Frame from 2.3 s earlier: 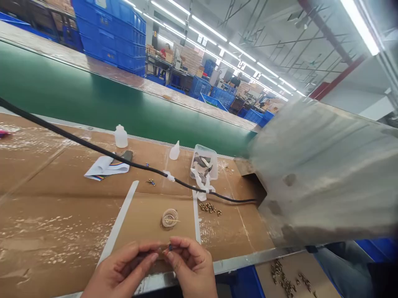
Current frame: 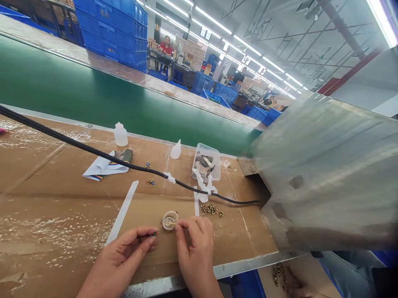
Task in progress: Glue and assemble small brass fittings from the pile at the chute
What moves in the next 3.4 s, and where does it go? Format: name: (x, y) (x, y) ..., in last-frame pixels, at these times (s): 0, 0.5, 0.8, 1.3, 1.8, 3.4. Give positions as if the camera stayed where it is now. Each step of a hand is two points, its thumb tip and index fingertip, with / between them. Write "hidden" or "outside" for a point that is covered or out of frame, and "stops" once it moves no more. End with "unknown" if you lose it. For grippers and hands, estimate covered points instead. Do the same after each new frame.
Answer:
wooden toothpick: (173, 223) (171, 233) (168, 235) (165, 239) stops
left hand: (158, 239)/(157, 232) (158, 241)/(157, 235) (157, 241)/(158, 236) (155, 242)/(156, 237) (158, 241)/(156, 237) (155, 245)/(152, 240)
right hand: (181, 226)/(177, 230) (188, 229)/(183, 239) (182, 232)/(178, 240) (178, 243)/(172, 250) stops

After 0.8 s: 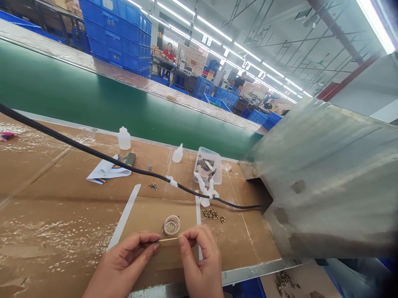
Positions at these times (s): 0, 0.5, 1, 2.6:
wooden toothpick: (170, 239) (167, 244) stops
right hand: (184, 237)/(180, 245) (180, 248)/(174, 255) stops

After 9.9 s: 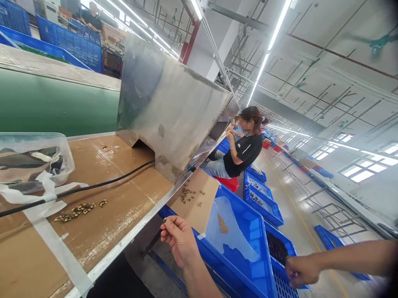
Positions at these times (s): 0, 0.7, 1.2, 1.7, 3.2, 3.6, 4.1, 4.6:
small brass fitting: (164, 221) (144, 239) outside outside outside outside outside outside
right hand: (167, 220)/(166, 222) (146, 240)/(147, 242) outside outside outside outside outside outside

